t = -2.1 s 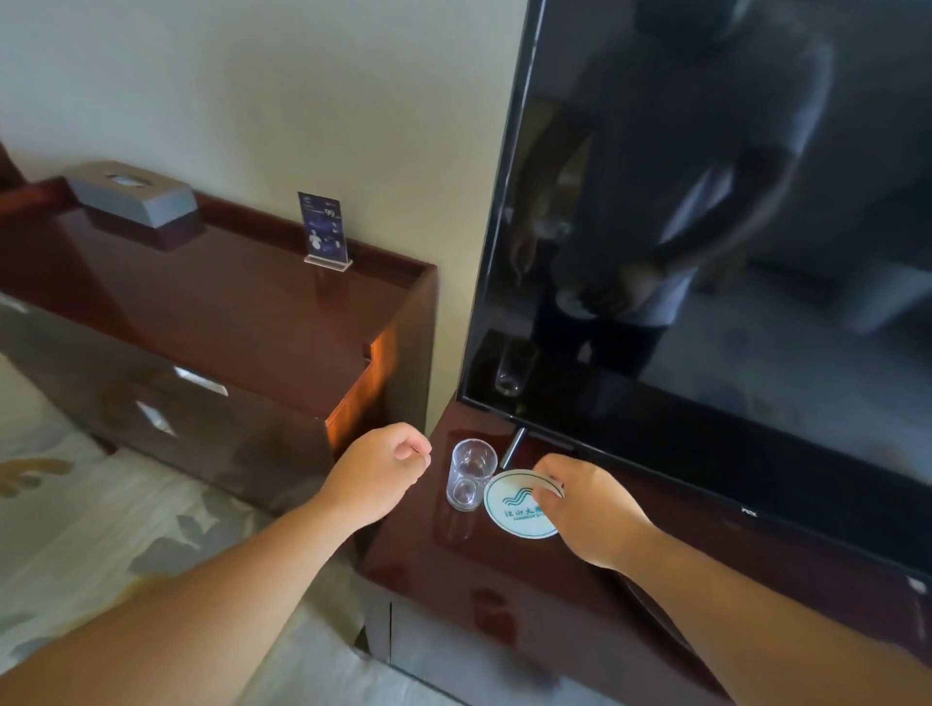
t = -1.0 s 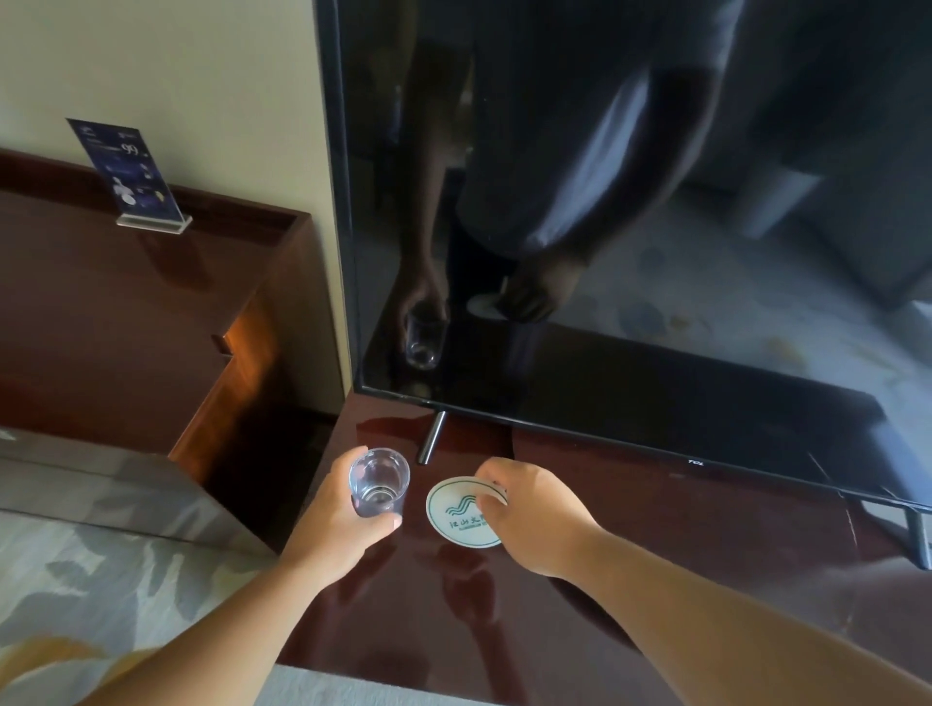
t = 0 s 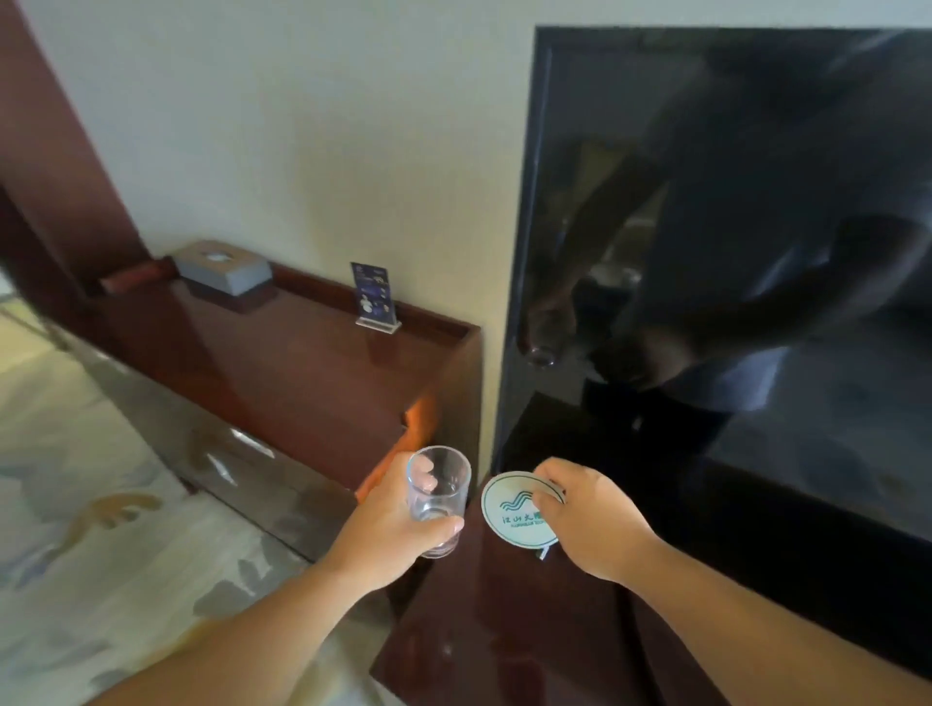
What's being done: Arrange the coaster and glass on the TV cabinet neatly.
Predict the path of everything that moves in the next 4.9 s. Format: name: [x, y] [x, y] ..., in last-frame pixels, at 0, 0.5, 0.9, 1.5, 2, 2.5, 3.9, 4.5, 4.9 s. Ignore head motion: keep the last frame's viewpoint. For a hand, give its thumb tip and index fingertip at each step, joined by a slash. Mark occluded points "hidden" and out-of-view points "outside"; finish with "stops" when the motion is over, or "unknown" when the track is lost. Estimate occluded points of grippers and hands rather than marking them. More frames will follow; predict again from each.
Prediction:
clear drinking glass: [438, 499] [244, 449] outside outside [79, 311] [147, 287] [220, 302] stops
round white coaster with green logo: [523, 509] [373, 450] [152, 424] [111, 365] [178, 313] [220, 295] [274, 301] [279, 284] [307, 293]
left hand: [453, 528]/[437, 479] [282, 463]/[252, 406] [17, 456]/[14, 397] [2, 387]/[1, 355] [99, 324]/[93, 298] [150, 303]/[165, 279] [218, 317]/[230, 295] [254, 270]/[260, 272] [294, 287]/[293, 290]
right hand: [535, 489]/[536, 499] [382, 423]/[379, 428] [159, 404]/[155, 403] [118, 354]/[111, 345] [184, 304]/[180, 299] [235, 287]/[222, 289] [283, 294]/[279, 295] [292, 282]/[283, 279] [318, 293]/[321, 285]

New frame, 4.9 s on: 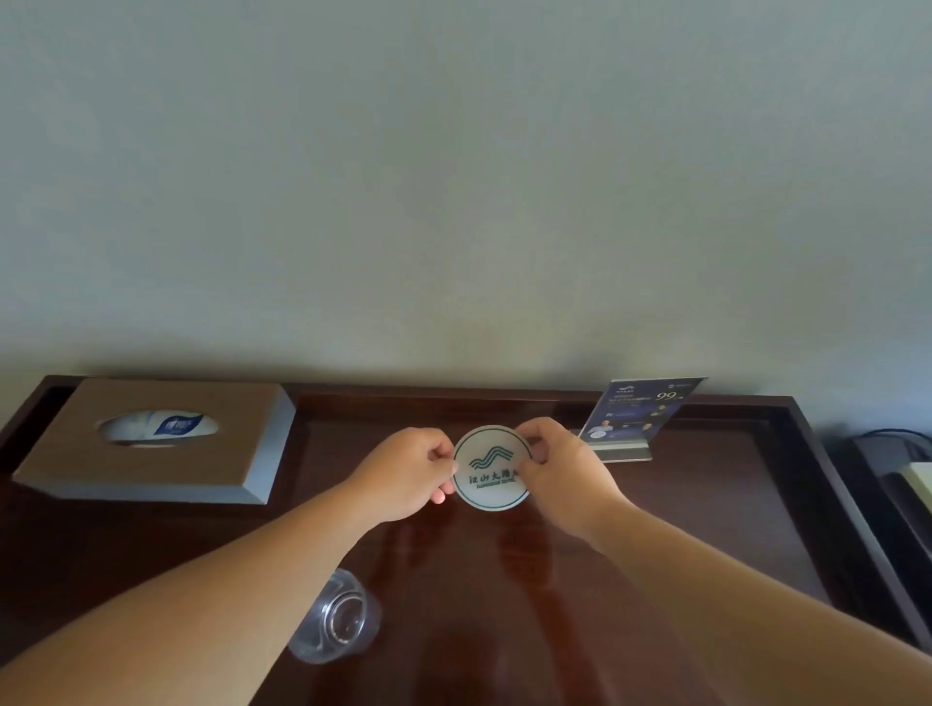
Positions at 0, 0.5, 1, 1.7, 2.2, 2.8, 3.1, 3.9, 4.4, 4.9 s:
clear drinking glass: [329, 619] [329, 619] [329, 619] [329, 619] [329, 619] [338, 612] [340, 605] [470, 462] [499, 420] [490, 421]
round white coaster with green logo: [492, 467] [494, 450] stops
left hand: [448, 462]/[455, 473] [459, 445]/[464, 431] [475, 465]/[473, 423] [455, 452]/[449, 407] [326, 491]/[350, 473] [328, 690]/[329, 574] [358, 663]/[336, 576] [496, 508]/[473, 438] [529, 441]/[501, 388] [523, 442]/[491, 388]
right hand: [521, 459]/[510, 437] [516, 467]/[516, 436] [513, 463]/[521, 436] [515, 462]/[518, 433] [464, 505]/[463, 452] [401, 665]/[404, 593] [422, 694]/[428, 619] [543, 585]/[542, 529] [584, 539]/[581, 496] [580, 528]/[576, 485]

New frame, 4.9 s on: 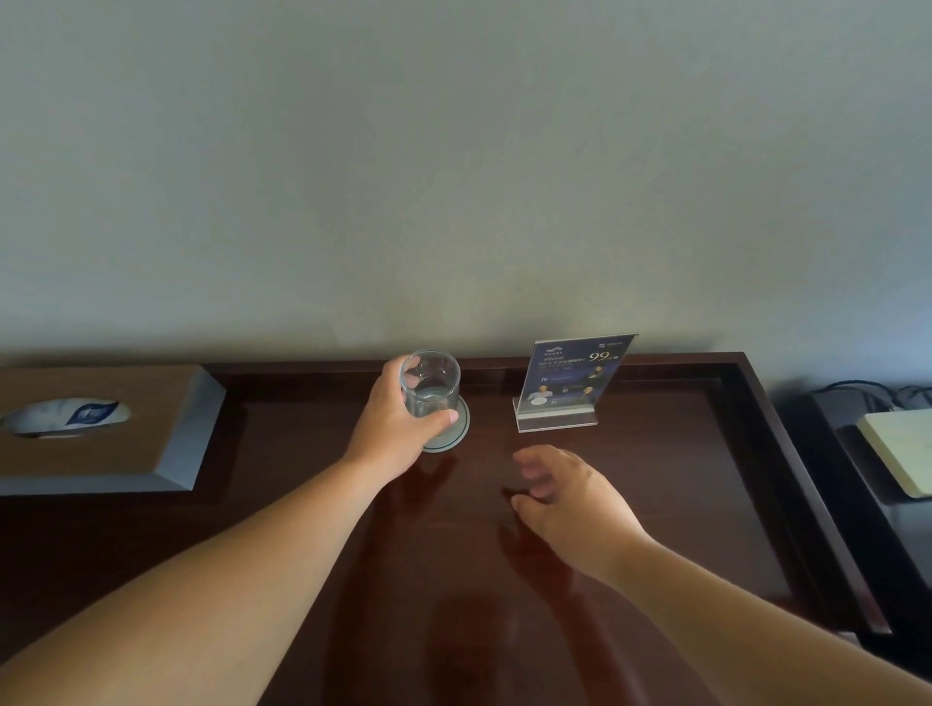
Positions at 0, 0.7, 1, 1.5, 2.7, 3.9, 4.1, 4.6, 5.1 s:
left hand: [456, 412]/[423, 358] [368, 383]/[331, 294] [312, 404]/[297, 275] outside/[409, 476] unknown
right hand: [512, 497]/[511, 453] [480, 437]/[484, 382] [434, 478]/[462, 380] unknown

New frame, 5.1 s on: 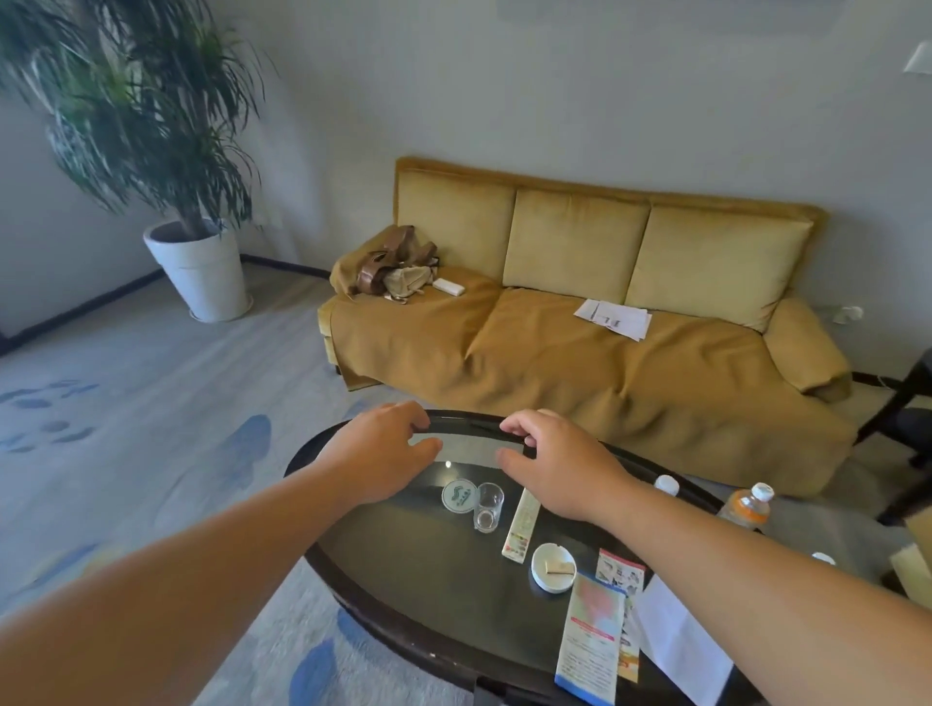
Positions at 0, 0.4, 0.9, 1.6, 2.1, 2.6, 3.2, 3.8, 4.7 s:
clear drinking glass: [488, 508] [488, 508] [488, 508] [488, 508] [488, 508] [487, 505] [487, 502] [492, 431] [488, 393]
round white coaster with green logo: [460, 496] [460, 496] [460, 496] [460, 496] [460, 496] [461, 496] [460, 486] [448, 412] [450, 356]
left hand: [442, 431]/[432, 415] [452, 383]/[445, 376] [444, 386]/[444, 383] [464, 465]/[464, 457] [462, 494]/[463, 474] [464, 502]/[458, 477] [458, 477]/[458, 473] [445, 400]/[445, 397] [459, 332]/[463, 335]
right hand: [496, 446]/[497, 421] [493, 394]/[498, 382] [478, 397]/[491, 389] [494, 483]/[515, 463] [485, 514]/[503, 496] [479, 513]/[497, 490] [478, 507]/[493, 489] [475, 436]/[498, 416] [453, 389]/[499, 372]

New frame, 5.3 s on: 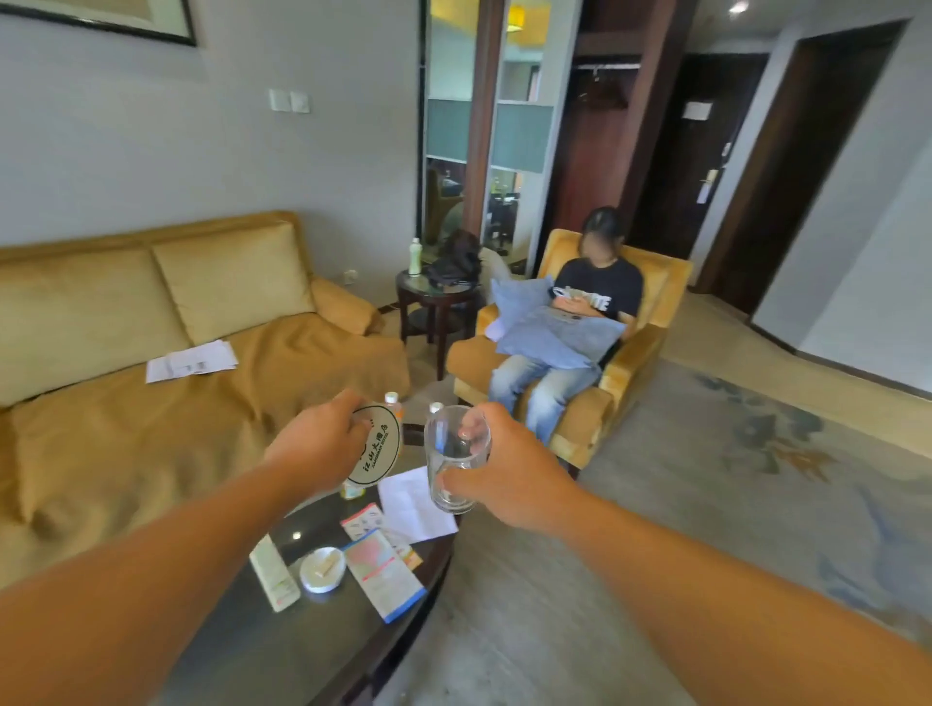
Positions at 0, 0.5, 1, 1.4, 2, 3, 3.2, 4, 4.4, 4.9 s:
clear drinking glass: [457, 459] [846, 528] outside outside outside outside outside outside outside outside
round white coaster with green logo: [371, 444] [702, 488] outside outside outside outside outside outside outside outside
left hand: [363, 415]/[363, 416] [707, 460]/[699, 459] outside outside outside outside outside outside outside outside
right hand: [439, 477]/[461, 434] [815, 538]/[842, 503] outside outside outside outside outside outside outside outside

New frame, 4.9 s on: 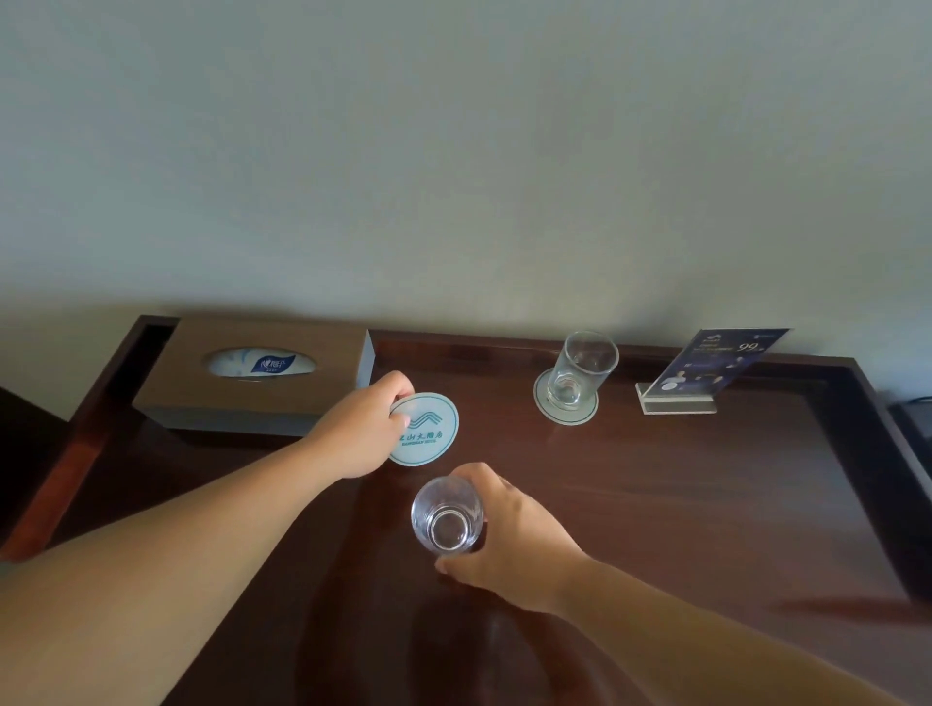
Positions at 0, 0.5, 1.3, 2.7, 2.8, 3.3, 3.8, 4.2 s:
round white coaster with green logo: [421, 428] [430, 431] [461, 401] [485, 389] stops
left hand: [404, 411]/[407, 409] [415, 411]/[417, 411] [437, 390]/[440, 364] [483, 414]/[469, 367] [484, 414]/[469, 368] [456, 411]/[443, 363] [417, 551]/[445, 479] [461, 566]/[457, 485]
right hand: [434, 564]/[448, 484] [437, 576]/[447, 483] [499, 405]/[498, 406] [500, 413]/[510, 385] [502, 413]/[511, 386] [508, 432]/[510, 388] [483, 554]/[458, 479] [465, 570]/[455, 489]

